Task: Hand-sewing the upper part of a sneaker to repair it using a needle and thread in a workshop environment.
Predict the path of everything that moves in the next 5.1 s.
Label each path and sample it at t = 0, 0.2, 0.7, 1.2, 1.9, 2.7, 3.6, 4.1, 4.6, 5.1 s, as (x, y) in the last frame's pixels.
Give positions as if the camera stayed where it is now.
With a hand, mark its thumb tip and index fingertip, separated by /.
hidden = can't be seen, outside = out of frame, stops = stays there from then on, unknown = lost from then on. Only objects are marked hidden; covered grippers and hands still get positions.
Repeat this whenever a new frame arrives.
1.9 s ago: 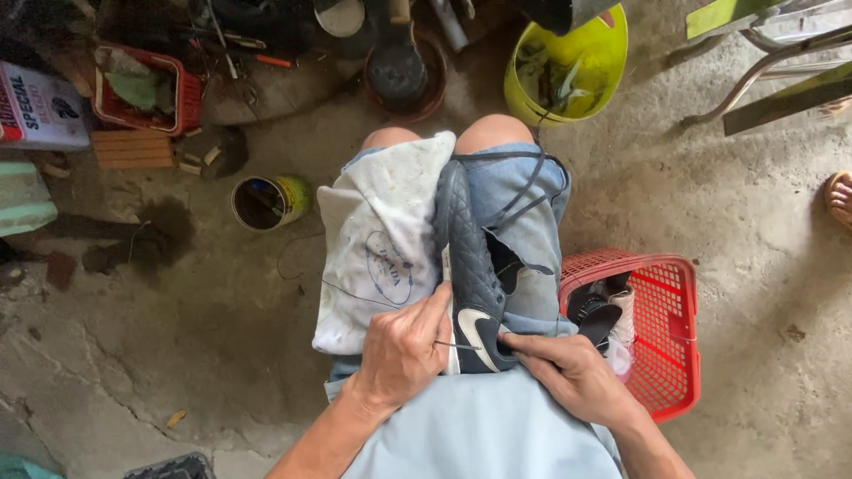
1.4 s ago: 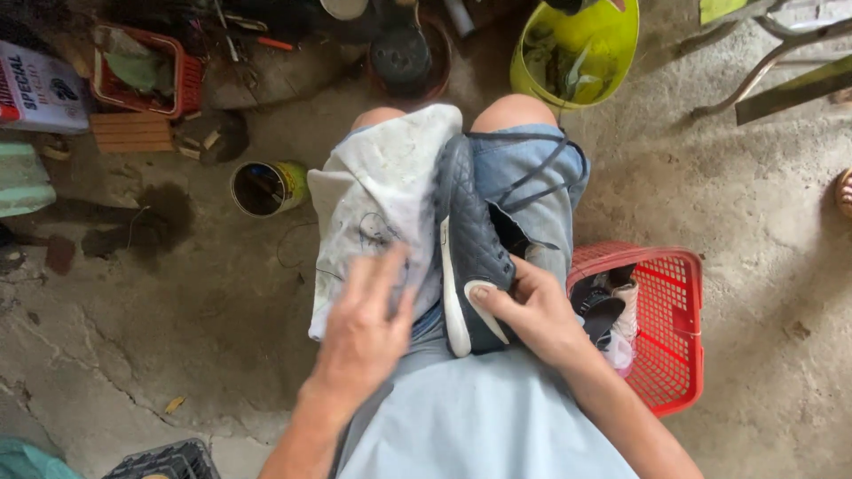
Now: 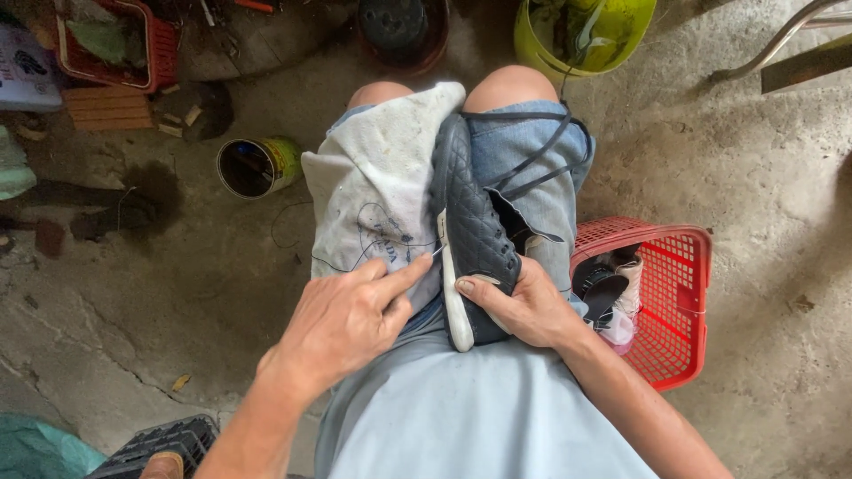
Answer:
black sneaker with white swoosh: (475, 237) (476, 235) (478, 226) (475, 230) (455, 245) (465, 251) (465, 242) stops
wooden-handled sewing awl: (419, 265) (430, 256) hidden hidden hidden hidden (404, 254) (350, 292) (386, 341) (434, 406)
black sewing thread: (373, 237) (373, 237) (373, 237) (373, 237) (373, 237) (373, 237) (399, 245) (376, 251) (370, 253) (368, 268)
left hand: (399, 296)/(427, 257) (403, 275)/(439, 249) (414, 274)/(445, 246) (421, 272)/(450, 246) (394, 268)/(400, 267) (418, 261)/(410, 273) (428, 274)/(361, 272) (391, 291)/(351, 312) (411, 272)/(412, 263) (448, 362)/(417, 404)
right hand: (460, 285)/(497, 297) (468, 282)/(496, 291) (478, 273)/(468, 261) (476, 271)/(467, 260) (595, 284)/(589, 274) (498, 276)/(480, 263) (477, 259)/(470, 226) (565, 305)/(537, 305) (556, 312)/(533, 287) (455, 343)/(470, 273)

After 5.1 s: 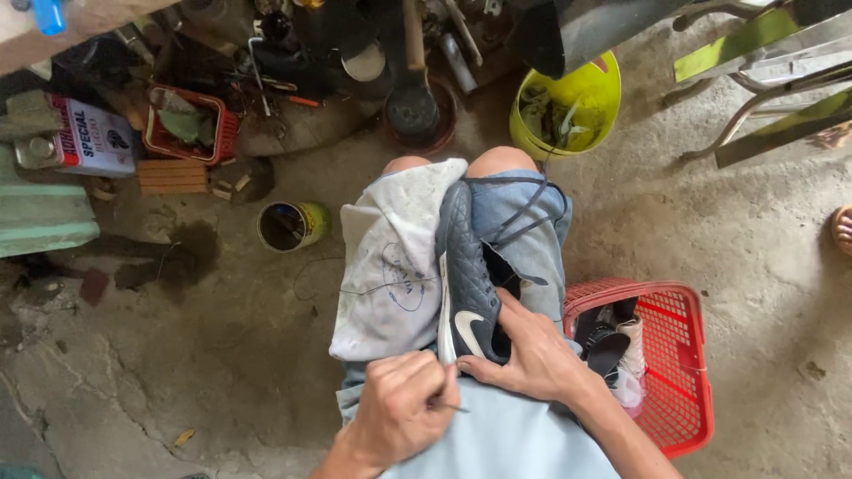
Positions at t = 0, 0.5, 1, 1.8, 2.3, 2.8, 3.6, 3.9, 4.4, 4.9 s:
black sneaker with white swoosh: (469, 277) (468, 281) (468, 281) (468, 281) (467, 279) (471, 277) (477, 269) (477, 260) (476, 252) (478, 242)
wooden-handled sewing awl: (442, 403) (422, 361) (406, 327) hidden hidden (435, 335) (429, 312) (426, 303) (432, 293) (445, 283)
black sewing thread: (393, 279) (393, 282) (397, 270) (380, 282) (384, 274) (381, 293) (394, 273) stops
left hand: (454, 366)/(427, 401) (423, 299)/(405, 326) (429, 319)/(423, 326) (211, 293)/(209, 288) (421, 296)/(422, 303) (440, 312)/(444, 303) (405, 335)/(412, 302) (407, 329)/(426, 299) (408, 321)/(430, 291) (428, 307)/(453, 280)
right hand: (461, 361)/(474, 302) (583, 340)/(608, 376) (542, 326)/(538, 306) (591, 334)/(577, 353) (501, 324)/(508, 333) (512, 346)/(504, 326) (472, 319)/(481, 317) (466, 312)/(482, 313) (467, 309)/(482, 322) (468, 303)/(500, 317)

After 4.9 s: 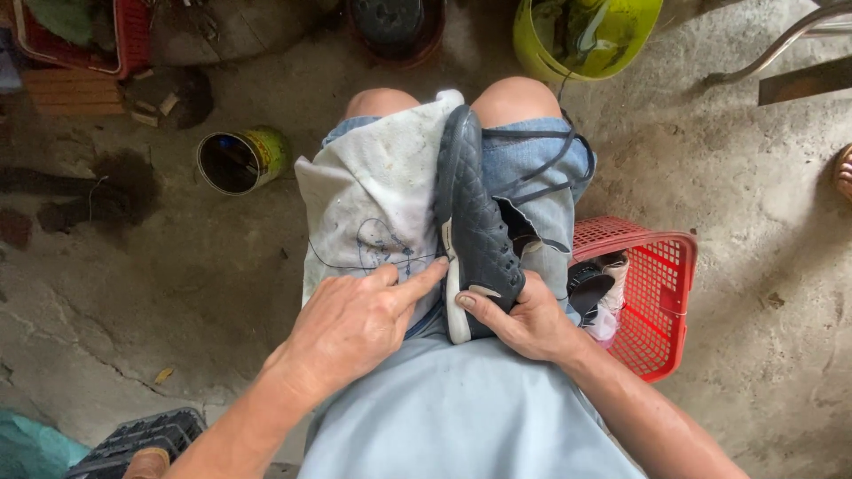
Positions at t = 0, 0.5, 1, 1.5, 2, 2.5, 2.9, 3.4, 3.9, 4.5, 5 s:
black sneaker with white swoosh: (478, 229) (476, 228) (478, 223) (481, 227) (484, 222) (480, 222) (481, 221) (479, 221) (461, 234) (454, 267) (463, 266)
left hand: (413, 300)/(443, 264) (418, 290)/(452, 258) (413, 285)/(453, 255) (434, 282)/(464, 259) (422, 283)/(457, 255) (430, 288)/(457, 252) (433, 274)/(456, 257) (423, 280)/(451, 247) (400, 283)/(396, 288) (402, 293)/(406, 294) (422, 282)/(405, 293)
right hand: (462, 298)/(500, 314) (476, 294)/(474, 294) (477, 279)/(474, 284) (484, 283)/(477, 279) (479, 291)/(480, 292) (468, 290)/(509, 305) (469, 293)/(496, 311) (468, 291)/(503, 305) (476, 318)/(467, 264) (524, 314)/(520, 303) (495, 311)/(486, 306)

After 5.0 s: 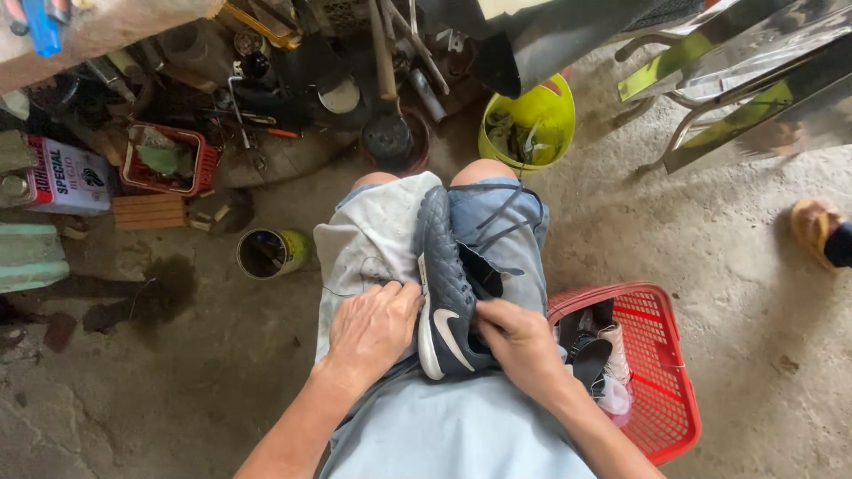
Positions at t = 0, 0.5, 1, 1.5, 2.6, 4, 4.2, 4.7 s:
black sneaker with white swoosh: (449, 283) (448, 279) (444, 278) (442, 276) (441, 257) (442, 275) stops
wooden-handled sewing awl: hidden hidden (405, 295) hidden (332, 304) (362, 324) (403, 327) (383, 328)
black sewing thread: (373, 274) (373, 274) (390, 272) (393, 276) (398, 266) (381, 281) stops
left hand: (417, 299)/(404, 311) (420, 294)/(403, 305) (427, 304)/(380, 305) (395, 297)/(364, 308) (413, 295)/(404, 297) (394, 327)/(377, 307) (413, 308)/(416, 297) (402, 353)/(377, 388)
right hand: (479, 320)/(471, 316) (473, 310)/(440, 279) (475, 309)/(453, 282) (477, 308)/(460, 285) (437, 318)/(417, 267) (538, 352)/(544, 378) (537, 329)/(523, 325) (435, 353)/(456, 317)

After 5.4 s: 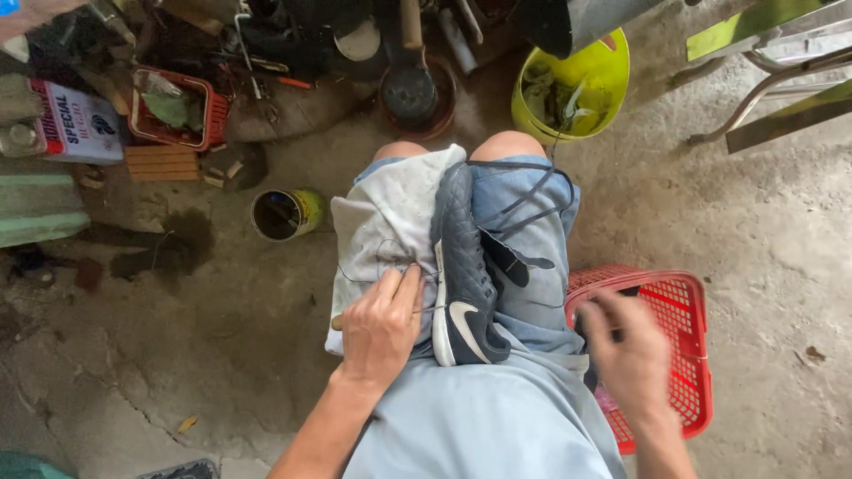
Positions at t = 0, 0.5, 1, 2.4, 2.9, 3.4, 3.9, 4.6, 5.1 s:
black sneaker with white swoosh: (465, 266) (467, 266) (468, 263) (468, 263) (468, 263) (479, 259) (478, 253) (475, 248) (474, 238)
wooden-handled sewing awl: (366, 319) hidden hidden (435, 341) (430, 323) (426, 305) (431, 294) (448, 280) hidden
black sewing thread: (397, 263) (381, 290) (386, 286) (375, 305) (390, 279) stops
left hand: (420, 277)/(415, 271) (273, 325)/(267, 329) (134, 310)/(151, 314) (426, 310)/(441, 297) (409, 309)/(408, 281) (404, 334)/(419, 302) (403, 322)/(424, 294) (419, 293)/(450, 286) (432, 297)/(461, 282)
right hand: (583, 313)/(592, 293) (501, 307)/(520, 324) (563, 340)/(561, 368) (527, 341)/(560, 366) (511, 340)/(511, 316) (473, 314)/(482, 285) (464, 319)/(482, 322) (470, 317)/(466, 309) (460, 299)/(461, 300)

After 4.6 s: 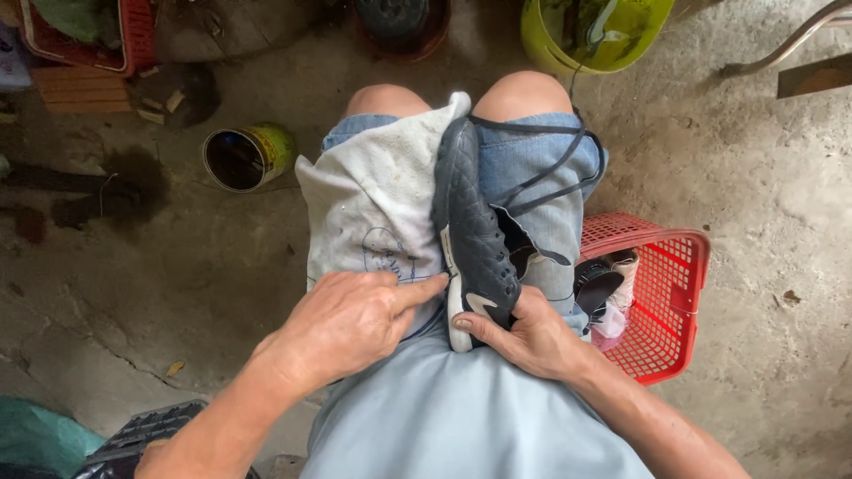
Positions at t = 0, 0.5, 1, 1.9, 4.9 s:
black sneaker with white swoosh: (475, 237) (477, 234) (478, 237) (469, 240) (463, 144)
left hand: (408, 298)/(445, 282) (424, 296)/(457, 275) (429, 301)/(455, 272) (437, 292)/(467, 274) (431, 180)/(365, 161)
right hand: (467, 320)/(464, 310) (458, 311)/(459, 311) (463, 307)/(479, 321) (459, 308)/(478, 312) (492, 187)/(483, 179)

